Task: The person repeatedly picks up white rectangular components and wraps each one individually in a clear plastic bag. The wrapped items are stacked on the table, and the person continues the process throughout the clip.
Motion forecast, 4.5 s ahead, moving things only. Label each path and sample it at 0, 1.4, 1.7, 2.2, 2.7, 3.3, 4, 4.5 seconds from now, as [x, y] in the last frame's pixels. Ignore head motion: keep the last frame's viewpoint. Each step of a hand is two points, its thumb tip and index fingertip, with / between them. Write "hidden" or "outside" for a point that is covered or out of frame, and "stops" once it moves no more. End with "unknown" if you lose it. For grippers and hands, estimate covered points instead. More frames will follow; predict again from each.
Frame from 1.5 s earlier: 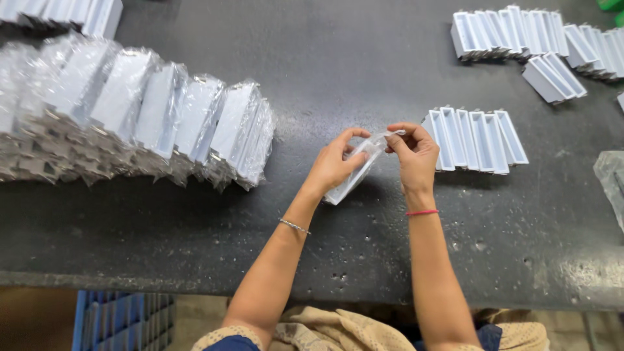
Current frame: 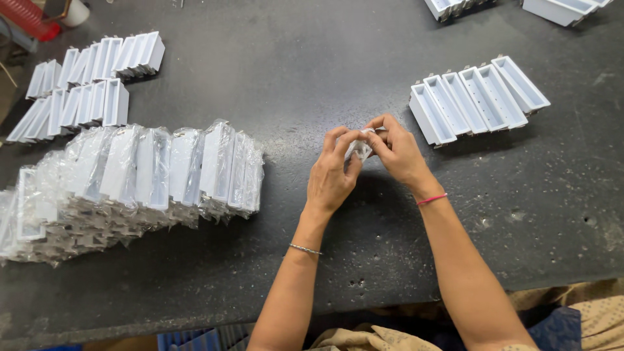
white rectangular component in clear wrap: [359, 149] [367, 141] [289, 109] [243, 135] [199, 160] stops
clear plastic bag: hidden hidden hidden hidden hidden hidden outside [458, 167]
left hand: [357, 155]/[359, 132] [366, 150]/[361, 130] [296, 112]/[279, 103] [246, 128]/[196, 103] [427, 223]/[413, 184] [403, 216]/[393, 184] [406, 215]/[401, 185] [339, 154]/[339, 143]
right hand: [367, 134]/[367, 131] [375, 140]/[375, 133] [385, 134]/[380, 124] [395, 130]/[390, 122] outside outside outside [504, 202]/[505, 174]

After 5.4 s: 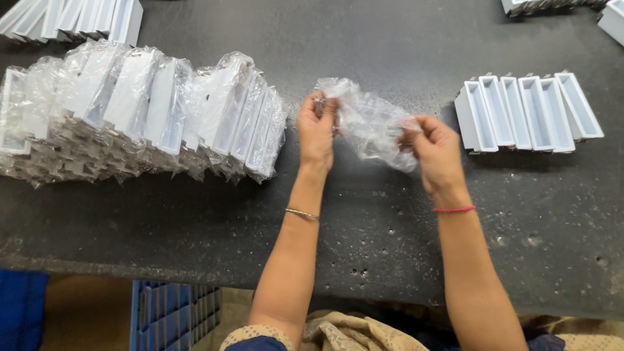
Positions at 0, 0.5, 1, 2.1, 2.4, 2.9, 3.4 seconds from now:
clear plastic bag: [369, 124] [354, 116] [379, 112] [395, 118] [376, 151] [368, 134] [340, 111]
left hand: [336, 98]/[337, 92] [316, 92]/[317, 101] [341, 103]/[332, 102] [338, 102]/[332, 85] [341, 107]/[341, 107] [334, 97]/[327, 86] [357, 127]/[361, 112]
right hand: [403, 125]/[398, 122] [424, 117]/[426, 117] [409, 129]/[421, 95] [421, 143]/[440, 91] [411, 164]/[407, 111] [400, 163]/[430, 89] [457, 127]/[475, 107]

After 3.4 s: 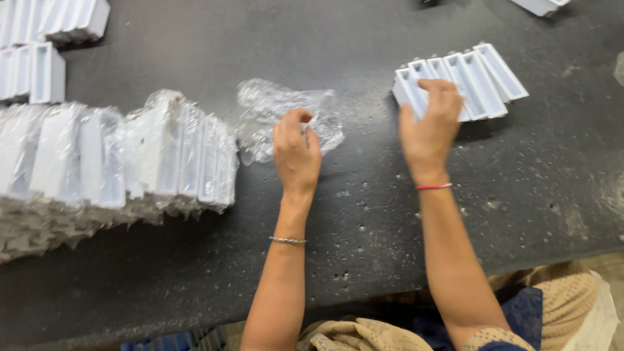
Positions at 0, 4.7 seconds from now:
white rectangular component: [409, 92] [396, 120]
right hand: [402, 110]/[413, 88] outside

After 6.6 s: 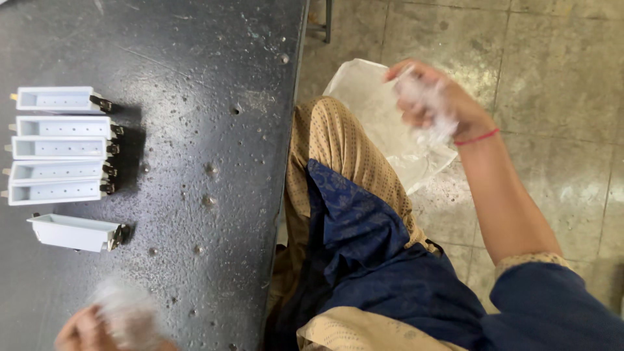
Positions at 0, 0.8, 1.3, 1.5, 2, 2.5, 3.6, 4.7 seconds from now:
clear plastic bag: [427, 107] [410, 96] [399, 89] [306, 125] [68, 292] outside outside [25, 304]
right hand: [411, 78]/[392, 81] [386, 121]/[389, 112] [375, 66]/[364, 69] [271, 82]/[261, 81] [7, 283]/[11, 278] outside [37, 323]/[8, 318] [67, 308]/outside

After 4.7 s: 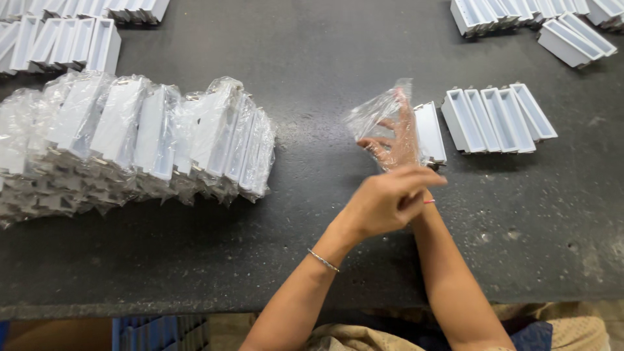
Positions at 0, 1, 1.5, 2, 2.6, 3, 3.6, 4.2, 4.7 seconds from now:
white rectangular component: [430, 134] [430, 134] [432, 135] [400, 177] [351, 127] [342, 132] [336, 149] [343, 186] [341, 174]
clear plastic bag: [385, 125] [344, 141] [347, 148] [331, 145] [334, 133] [331, 131] [349, 149] [350, 183] [346, 164]
left hand: [412, 190]/[426, 170] [297, 151]/[302, 125] [383, 175]/[377, 128] [364, 147]/[366, 131] [387, 148]/[386, 123] [380, 136]/[378, 110] [333, 132]/[333, 114] [350, 168]/[332, 161] [345, 149]/[333, 142]
right hand: [362, 142]/[383, 106] [419, 147]/[424, 126] [445, 143]/[449, 142] [420, 170]/[412, 173] [380, 150]/[373, 142] [380, 163]/[371, 151] [353, 167]/[352, 153] [390, 130]/[386, 125] [395, 129]/[385, 127]

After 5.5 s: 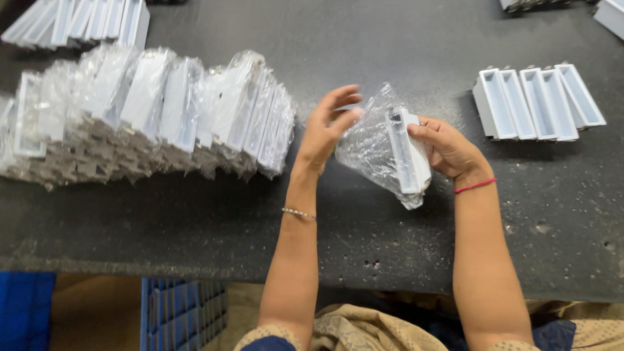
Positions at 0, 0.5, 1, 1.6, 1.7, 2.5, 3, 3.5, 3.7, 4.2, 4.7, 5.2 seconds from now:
white rectangular component: [409, 151] [402, 126] [387, 137] [388, 142] [384, 145] [377, 134] [377, 134] [385, 127] [385, 131] [387, 130] [378, 126] [372, 122]
clear plastic bag: [382, 144] [392, 110] [380, 124] [388, 128] [386, 131] [388, 128] [388, 124] [391, 121] [392, 124] [392, 125] [380, 123] [374, 119]
left hand: [357, 110]/[354, 88] [330, 93]/[333, 85] [374, 117]/[368, 119] [384, 124]/[381, 95] [385, 126]/[376, 93] [388, 129]/[379, 108] [384, 127]/[371, 110] [386, 132]/[381, 107] [387, 132]/[397, 112] [382, 133]/[395, 118] [374, 125]/[381, 109] [372, 121]/[375, 102]
right hand: [411, 128]/[395, 127] [423, 114]/[409, 112] [405, 121]/[391, 112] [401, 125]/[387, 114] [399, 128]/[384, 118] [420, 111]/[419, 101] [417, 117]/[413, 107] [403, 119]/[399, 103] [404, 118]/[400, 106] [399, 121]/[401, 110] [396, 121]/[388, 116] [395, 119]/[385, 111]

